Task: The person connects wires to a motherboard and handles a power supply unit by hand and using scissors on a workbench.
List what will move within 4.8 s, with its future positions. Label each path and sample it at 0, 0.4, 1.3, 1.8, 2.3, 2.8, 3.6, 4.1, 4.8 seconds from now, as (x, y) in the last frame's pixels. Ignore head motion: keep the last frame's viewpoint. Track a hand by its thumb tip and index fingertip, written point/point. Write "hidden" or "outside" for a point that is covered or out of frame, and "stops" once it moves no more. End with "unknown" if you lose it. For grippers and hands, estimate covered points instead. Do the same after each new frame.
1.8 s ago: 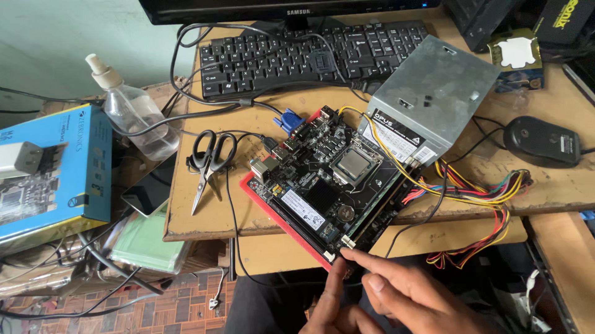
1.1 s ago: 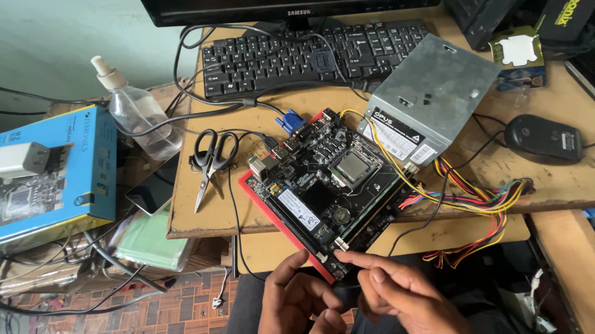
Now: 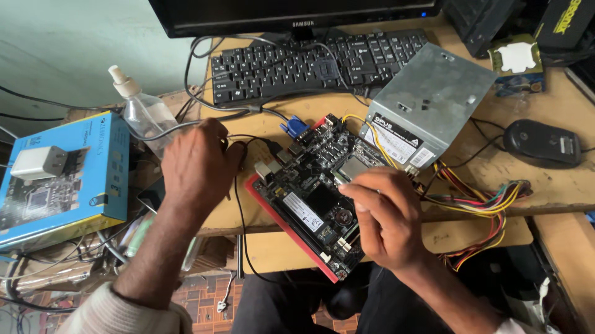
black-handled scissors: (224, 146) (223, 155) (326, 243) (327, 245) (333, 249) (335, 249) (235, 283) outside outside
left hand: (240, 148)/(220, 140) (234, 161)/(212, 115) (332, 265)/(314, 200) (329, 266)/(320, 206) (335, 270)/(331, 213) (336, 268)/(336, 212) (243, 295)/(247, 272) outside outside
right hand: (361, 197)/(346, 187) (359, 196)/(349, 189) (358, 199)/(347, 184) (358, 199)/(347, 184) (359, 199)/(347, 184) (358, 201)/(346, 185) (371, 241)/(360, 229) outside outside

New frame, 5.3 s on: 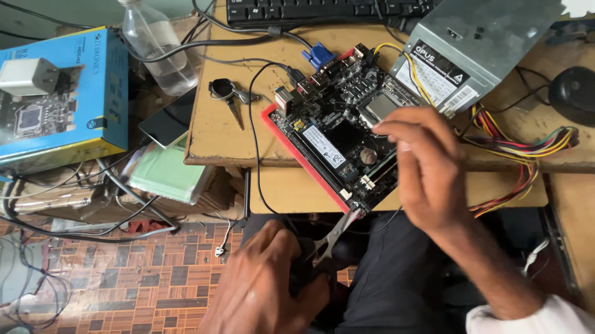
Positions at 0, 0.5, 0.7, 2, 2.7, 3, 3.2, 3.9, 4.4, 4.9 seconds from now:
black-handled scissors: (321, 250) (328, 236) (329, 236) (326, 241) (251, 151) (245, 119) (242, 117) (262, 117) stops
left hand: (317, 288)/(293, 259) (325, 272)/(294, 253) (326, 274)/(294, 252) (318, 277)/(295, 262) (257, 174)/(239, 153) (241, 139)/(220, 126) (228, 124)/(215, 135) (362, 216)/(362, 206) (352, 213)/(341, 209) (359, 212)/(358, 203)
right hand: (403, 135)/(381, 127) (392, 143)/(372, 132) (391, 146)/(372, 133) (391, 145)/(372, 136) (393, 149)/(376, 138) (394, 150)/(378, 137) (395, 150)/(379, 138) (395, 156)/(384, 132) (392, 163)/(385, 137) (381, 167)/(385, 139)

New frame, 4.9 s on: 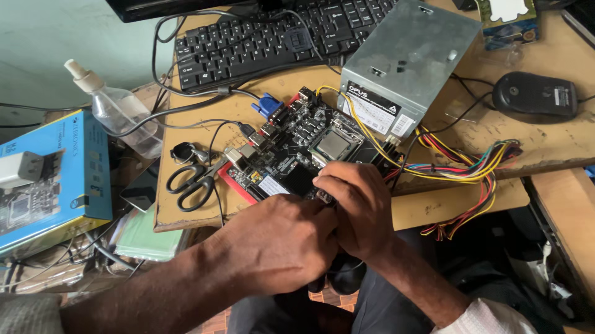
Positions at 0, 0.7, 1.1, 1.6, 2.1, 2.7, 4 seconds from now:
left hand: (310, 249)/(310, 240) (308, 262)/(306, 243) (311, 261)/(304, 248) (307, 265)/(306, 249) (319, 263)/(314, 242) (319, 267)/(309, 244) (323, 279)/(325, 255)
right hand: (324, 202)/(321, 176) (334, 196)/(318, 175) (325, 202)/(319, 178) (334, 196)/(319, 179) (324, 203)/(316, 177) (332, 198)/(319, 179) (333, 195)/(321, 178)

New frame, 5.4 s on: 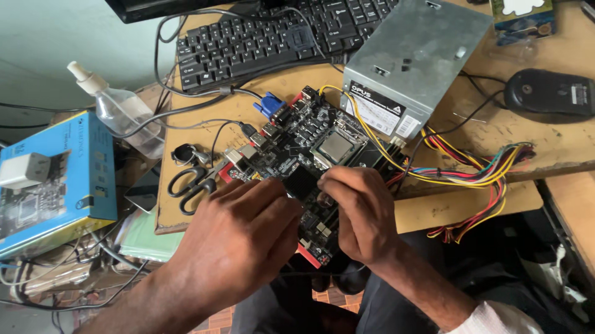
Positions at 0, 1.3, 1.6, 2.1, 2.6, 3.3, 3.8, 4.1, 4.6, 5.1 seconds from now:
black-handled scissors: (205, 181) (205, 181) (203, 183) (176, 183) (268, 213) (289, 216) (297, 220) (310, 225) (294, 216) (276, 205)
left hand: (295, 225)/(291, 212) (298, 244)/(293, 237) (190, 192)/(188, 178) (170, 199)/(166, 182) (228, 226)/(245, 203) (250, 203)/(250, 200) (253, 201)/(259, 193) (265, 201)/(256, 200) (250, 198)/(270, 185) (237, 199)/(257, 185)

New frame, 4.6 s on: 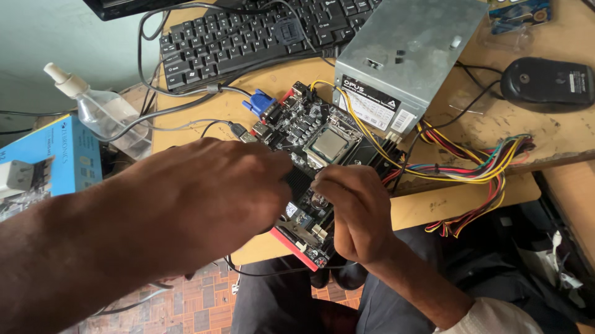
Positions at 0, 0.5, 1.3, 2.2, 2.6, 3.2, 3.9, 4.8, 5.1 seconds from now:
black-handled scissors: (285, 225) (267, 212) (242, 229) (285, 295) (286, 293) (287, 290) (289, 290) (289, 296) (289, 296)
left hand: (238, 207)/(259, 193) (226, 207)/(247, 191) (210, 237)/(211, 230) (270, 309)/(269, 321) (269, 306)/(271, 319) (269, 303)/(272, 314) (272, 301)/(274, 313) (276, 309)/(269, 324) (276, 308)/(269, 320)

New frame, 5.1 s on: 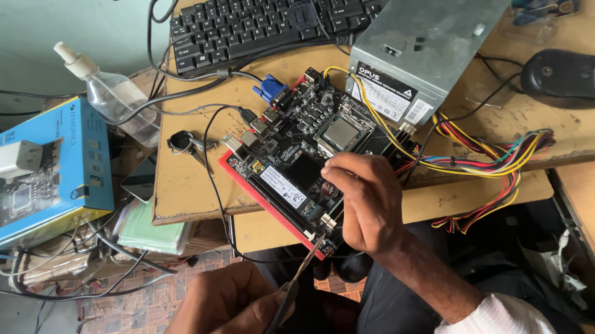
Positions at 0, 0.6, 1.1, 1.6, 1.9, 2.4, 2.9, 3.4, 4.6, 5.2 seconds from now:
black-handled scissors: (294, 287) (294, 288) (295, 286) (267, 294) (258, 280) (292, 275) (295, 274) (295, 275) (291, 274) (290, 273)
left hand: (280, 298)/(272, 310) (277, 303)/(267, 316) (281, 296)/(271, 309) (247, 321)/(233, 314) (249, 304)/(232, 269) (289, 310)/(258, 287) (291, 309)/(263, 289) (289, 307)/(259, 283) (285, 310)/(250, 286) (284, 310)/(256, 287)

